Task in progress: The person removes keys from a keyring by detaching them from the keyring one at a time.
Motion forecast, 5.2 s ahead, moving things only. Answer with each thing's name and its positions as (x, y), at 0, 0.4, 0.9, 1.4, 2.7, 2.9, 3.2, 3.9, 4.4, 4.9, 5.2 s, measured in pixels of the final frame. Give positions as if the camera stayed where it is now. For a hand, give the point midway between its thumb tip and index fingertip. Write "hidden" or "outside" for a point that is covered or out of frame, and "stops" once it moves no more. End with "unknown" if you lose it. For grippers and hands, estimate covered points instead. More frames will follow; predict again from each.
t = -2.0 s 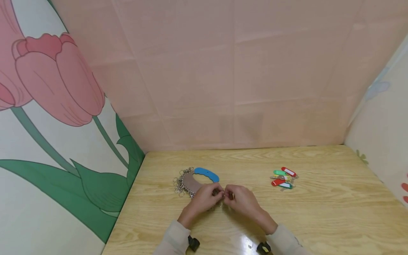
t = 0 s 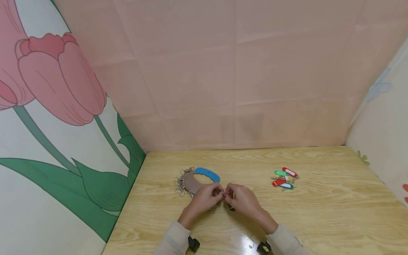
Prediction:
key with black tag: (231, 207) (231, 207) (230, 206) (230, 206) (229, 204) (229, 204) (229, 205) (223, 203) stops

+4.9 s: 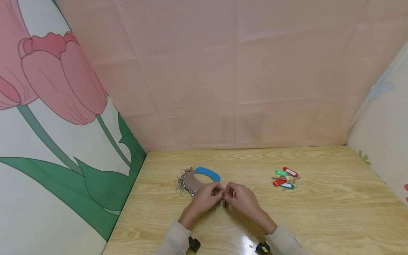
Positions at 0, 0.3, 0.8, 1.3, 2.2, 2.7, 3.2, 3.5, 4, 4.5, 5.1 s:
key with black tag: (225, 202) (225, 202) (225, 202) (230, 200) (238, 192) (242, 190) (247, 187) (250, 186) (256, 184) (260, 183) (267, 180)
left hand: (232, 193) (232, 193) (232, 193) (231, 192) (230, 192) (229, 191) (229, 191) (228, 190) (226, 189) (223, 189) (221, 189)
right hand: (234, 196) (234, 196) (236, 195) (240, 192) (246, 186) (250, 184) (256, 181) (259, 180) (265, 178) (269, 177) (277, 174)

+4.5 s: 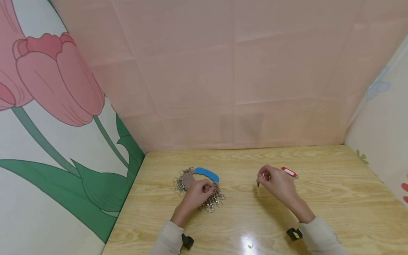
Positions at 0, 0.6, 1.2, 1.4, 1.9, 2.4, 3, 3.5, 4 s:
key with black tag: (258, 183) (266, 180) (271, 179) (273, 179) (276, 180) (277, 181) (280, 182) stops
right hand: (268, 177) (275, 174) (281, 172) (283, 172) (286, 173) (293, 176) (296, 180) stops

